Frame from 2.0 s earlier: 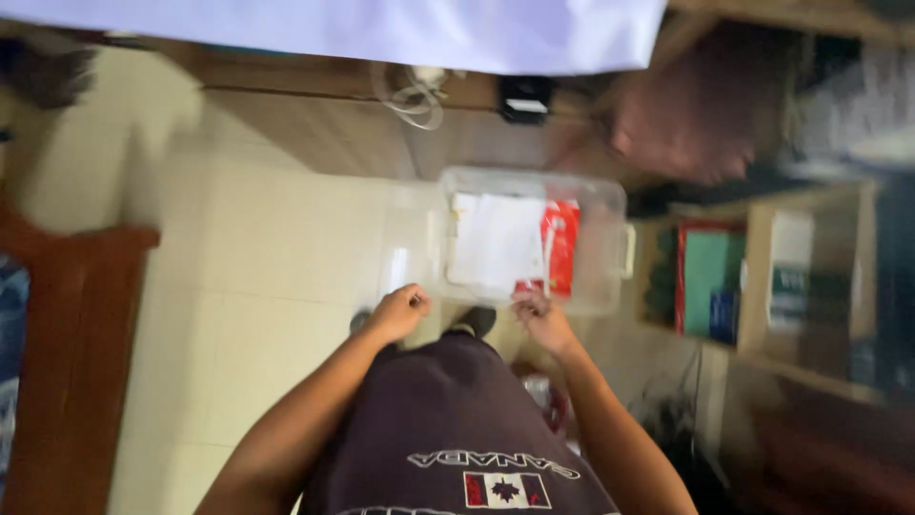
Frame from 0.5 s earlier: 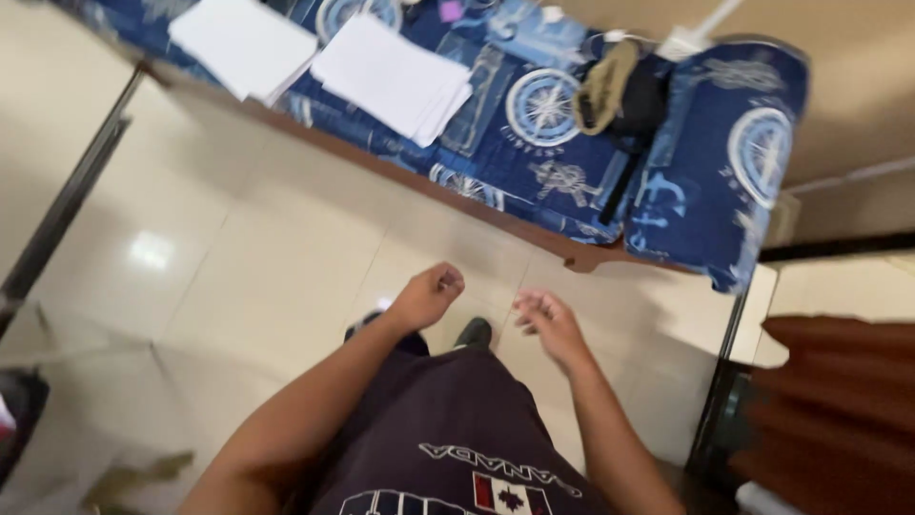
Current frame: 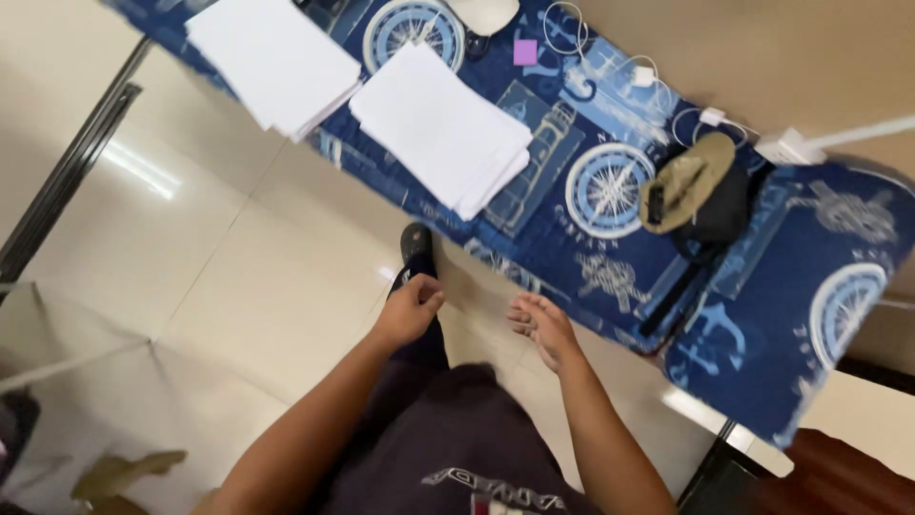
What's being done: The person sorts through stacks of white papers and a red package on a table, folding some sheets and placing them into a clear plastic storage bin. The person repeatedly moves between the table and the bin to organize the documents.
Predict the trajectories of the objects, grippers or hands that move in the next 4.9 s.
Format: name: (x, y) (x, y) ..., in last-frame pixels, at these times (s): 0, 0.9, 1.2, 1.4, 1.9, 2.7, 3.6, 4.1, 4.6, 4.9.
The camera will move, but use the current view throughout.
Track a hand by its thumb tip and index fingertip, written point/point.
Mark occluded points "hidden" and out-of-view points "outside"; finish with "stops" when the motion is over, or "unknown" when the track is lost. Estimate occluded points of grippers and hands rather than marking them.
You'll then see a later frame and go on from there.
stack of white papers: (437, 129) (433, 109) (428, 106) (424, 104) (406, 152) (431, 120) (449, 108) (471, 126) (369, 193) (336, 294)
left hand: (441, 296)/(436, 288) (437, 163)/(441, 133) (440, 171)/(442, 133) (432, 168)/(438, 126) (389, 166)/(395, 170) (414, 150)/(407, 154) (414, 115)/(416, 101) (427, 133)/(436, 120) (361, 220)/(366, 221) (346, 313)/(346, 314)
right hand: (525, 304)/(520, 297) (509, 122)/(512, 125) (484, 118)/(501, 104) (477, 114)/(481, 112) (454, 176)/(449, 176) (505, 128)/(515, 120) (475, 121)/(474, 114) (477, 141)/(480, 139) (423, 188)/(422, 182) (402, 268)/(401, 263)

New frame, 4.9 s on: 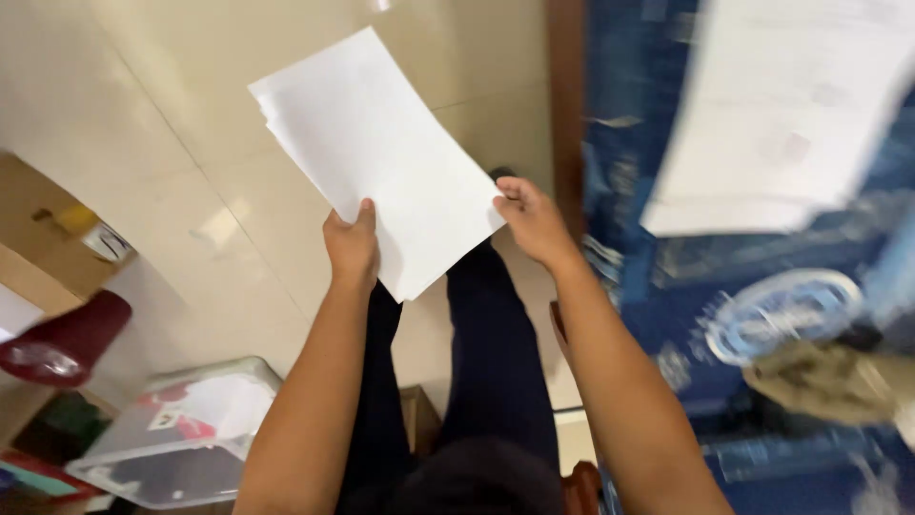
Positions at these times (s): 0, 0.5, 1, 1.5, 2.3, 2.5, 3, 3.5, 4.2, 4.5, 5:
stack of white papers: (377, 160) (205, 157) (233, 167) (258, 330) outside outside outside (185, 513) (243, 436) (246, 433) (250, 417)
small white paper slip: hidden (358, 153) (363, 131) (251, 345) outside outside hidden hidden hidden hidden hidden
printed form with round seal: hidden hidden hidden hidden (255, 339) (255, 339) (255, 339) (255, 339) (255, 339) (244, 318) (170, 367)
left hand: (371, 199)/(367, 191) (216, 181)/(208, 178) (245, 191)/(245, 186) (274, 379)/(285, 358) outside outside outside (189, 509)/(204, 498) (230, 442)/(233, 444) (230, 423)/(225, 424) (224, 413)/(232, 410)
right hand: (497, 200)/(499, 184) (434, 165)/(436, 160) (373, 132)/(375, 126) (273, 345)/(249, 289) outside outside outside (143, 499)/(146, 494) (233, 413)/(227, 410) (221, 411)/(211, 415) (148, 466)/(147, 464)

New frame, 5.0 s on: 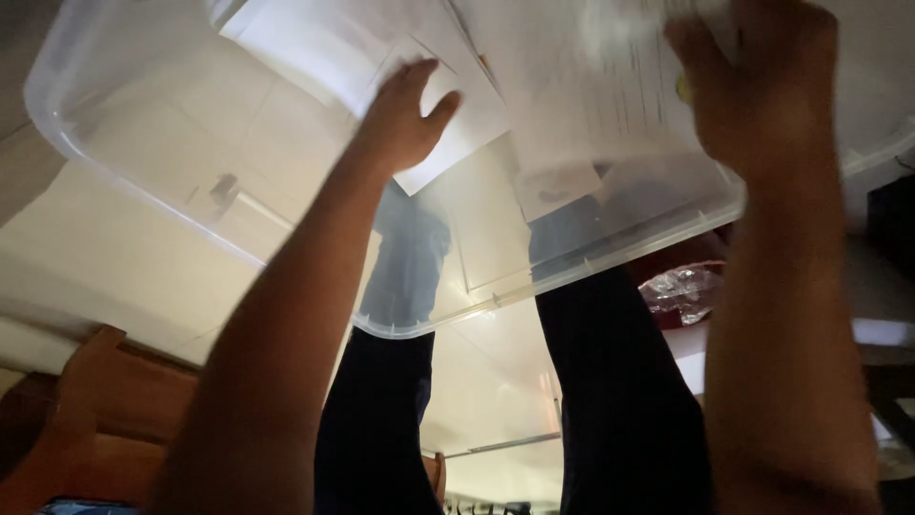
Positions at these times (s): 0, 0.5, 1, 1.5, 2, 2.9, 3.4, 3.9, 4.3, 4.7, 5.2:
printed form with round seal: (600, 79) (376, 86) (377, 73) (387, 89) (386, 91) (379, 135) stops
left hand: (443, 108)/(433, 61) (353, 120)/(316, 115) (410, 99)/(411, 51) unknown
right hand: (687, 22)/(692, 12) (448, 68)/(467, 31) (437, 58)/(462, 13) (461, 75)/(472, 18) (471, 129)/(498, 73) outside outside outside outside outside outside

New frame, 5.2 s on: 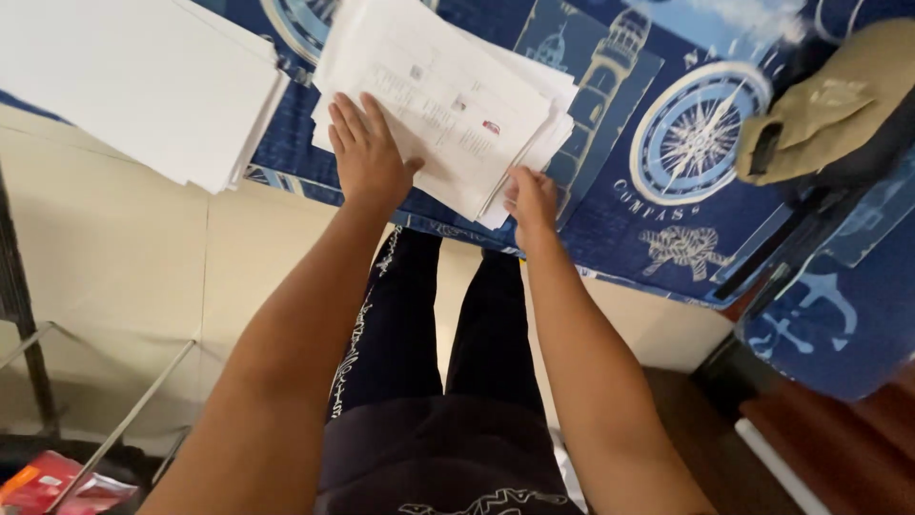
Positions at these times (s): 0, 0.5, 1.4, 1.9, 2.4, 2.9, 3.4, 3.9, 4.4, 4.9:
stack of printed papers: (436, 107) (443, 102) (439, 194) (758, 301) (726, 263) (615, 373) outside outside outside outside
left hand: (425, 164)/(365, 101) (426, 160)/(362, 89) (369, 234)/(372, 197) (668, 316)/(674, 287) (687, 273)/(676, 255) (593, 397)/(576, 359) outside outside outside outside
right hand: (516, 172)/(518, 175) (495, 165)/(525, 172) (639, 218)/(659, 146) (745, 292)/(763, 265) (729, 262)/(731, 244) (639, 356)/(626, 330) outside outside outside outside

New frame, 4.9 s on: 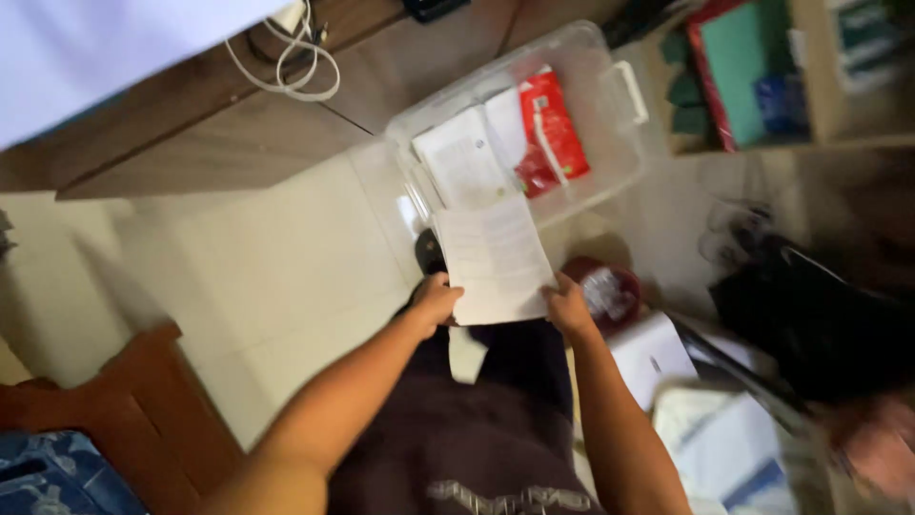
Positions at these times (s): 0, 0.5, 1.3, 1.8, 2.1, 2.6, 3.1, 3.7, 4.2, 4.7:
stack of printed papers: (495, 262) (473, 177) (468, 190) (468, 190) hidden hidden hidden hidden hidden hidden
left hand: (462, 294)/(462, 287) (455, 238)/(446, 240) (508, 293)/(485, 278) (371, 474)/(355, 460) outside outside outside outside outside outside
right hand: (543, 290)/(547, 277) (509, 208)/(523, 191) (549, 244)/(545, 215) (392, 415)/(369, 375) (337, 494)/(314, 464) outside outside outside outside outside

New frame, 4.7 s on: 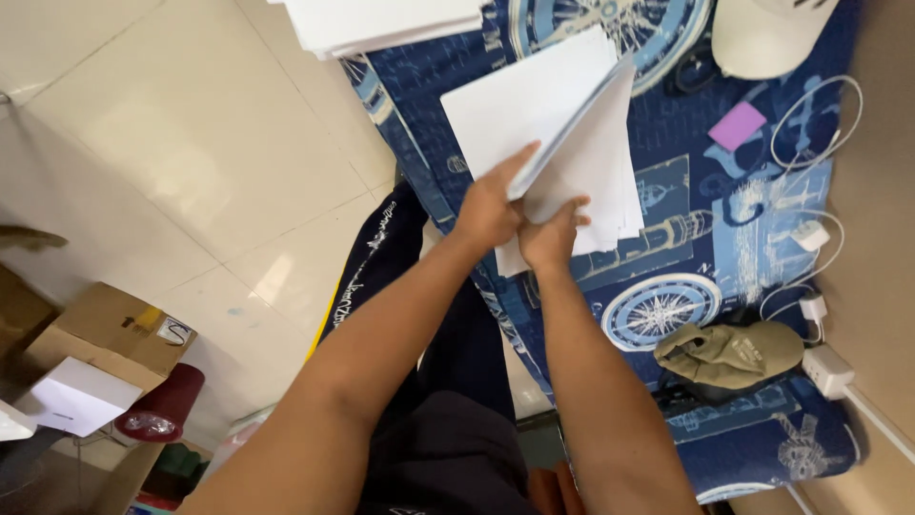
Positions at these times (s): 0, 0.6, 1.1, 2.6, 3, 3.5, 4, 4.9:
stack of white papers: (569, 132) (598, 261) (620, 265) (532, 225) (519, 316) (462, 452) (378, 454) outside
single white sheet: hidden hidden hidden (536, 141) (553, 188) (553, 188) (553, 188) hidden
left hand: (518, 198)/(535, 142) (565, 301)/(575, 284) (574, 283)/(578, 266) (499, 236)/(481, 220) (498, 297)/(483, 262) outside/(419, 480) outside outside
right hand: (516, 208)/(592, 196) (645, 288)/(670, 243) (658, 308)/(658, 285) (557, 264)/(563, 241) (568, 346)/(570, 325) outside/(515, 491) (433, 492)/(432, 458) outside

